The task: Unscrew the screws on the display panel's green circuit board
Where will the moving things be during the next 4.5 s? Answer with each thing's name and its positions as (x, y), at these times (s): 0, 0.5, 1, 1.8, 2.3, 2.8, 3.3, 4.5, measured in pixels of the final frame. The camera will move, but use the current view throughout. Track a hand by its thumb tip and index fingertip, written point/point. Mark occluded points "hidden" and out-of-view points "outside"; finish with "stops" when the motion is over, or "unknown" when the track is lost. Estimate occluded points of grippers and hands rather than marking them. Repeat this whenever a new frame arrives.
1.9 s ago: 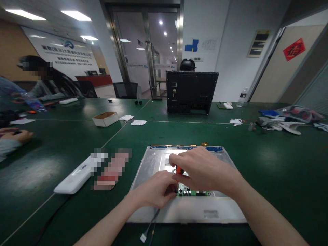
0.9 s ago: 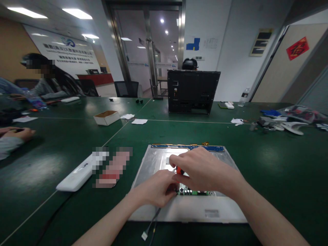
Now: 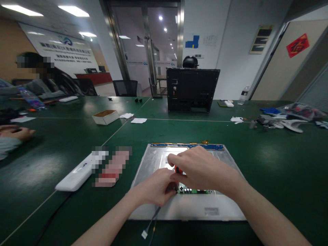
orange and black screwdriver: (178, 171) (177, 171) (183, 165) (210, 146) (215, 149) (215, 147) (215, 148) (220, 144)
right hand: (173, 176)/(175, 169) (174, 176)/(176, 169) (177, 171)/(179, 164) (209, 147)/(211, 147) (215, 150)/(217, 150) (216, 149)/(218, 148) (216, 150)/(217, 150) (221, 145)/(229, 143)

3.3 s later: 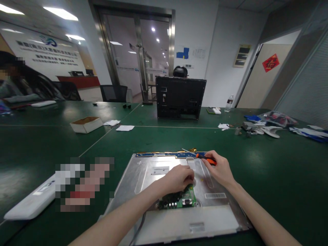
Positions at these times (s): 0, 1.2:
orange and black screwdriver: (202, 157) (207, 152)
right hand: (203, 159)/(205, 159) (208, 154)/(215, 151)

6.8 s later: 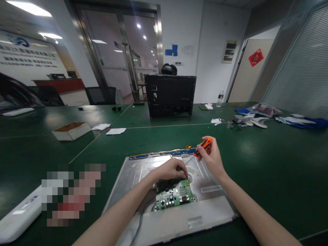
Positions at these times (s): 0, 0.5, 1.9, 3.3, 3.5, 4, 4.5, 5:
orange and black screwdriver: (199, 150) (195, 157) (191, 158) stops
right hand: (198, 146)/(202, 140) (191, 156)/(194, 142) (187, 162)/(189, 147) stops

